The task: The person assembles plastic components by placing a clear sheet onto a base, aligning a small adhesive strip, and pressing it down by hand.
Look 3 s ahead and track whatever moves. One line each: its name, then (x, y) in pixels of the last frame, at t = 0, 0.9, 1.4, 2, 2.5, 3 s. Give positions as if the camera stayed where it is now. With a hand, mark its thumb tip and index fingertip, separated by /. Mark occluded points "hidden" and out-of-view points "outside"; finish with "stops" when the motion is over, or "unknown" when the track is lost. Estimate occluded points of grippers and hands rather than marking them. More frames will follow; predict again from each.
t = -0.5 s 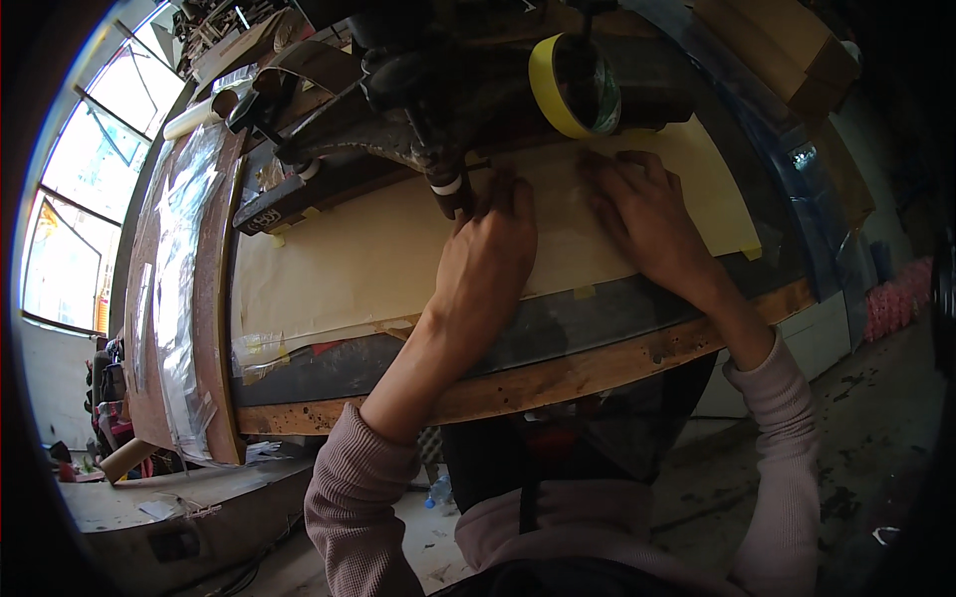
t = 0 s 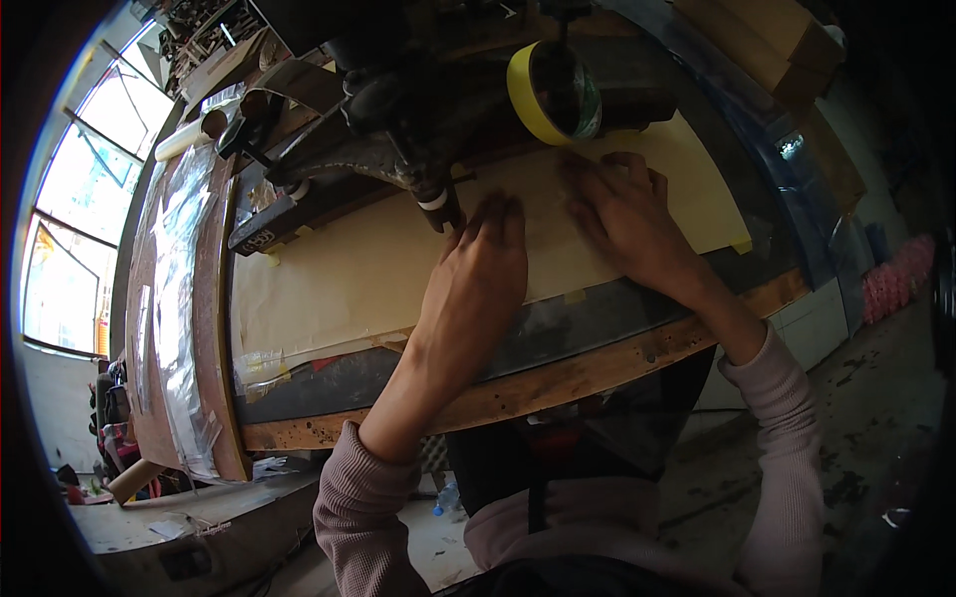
left hand: (501, 256)/(513, 199) (536, 247)/(512, 206) (529, 247)/(504, 197) stops

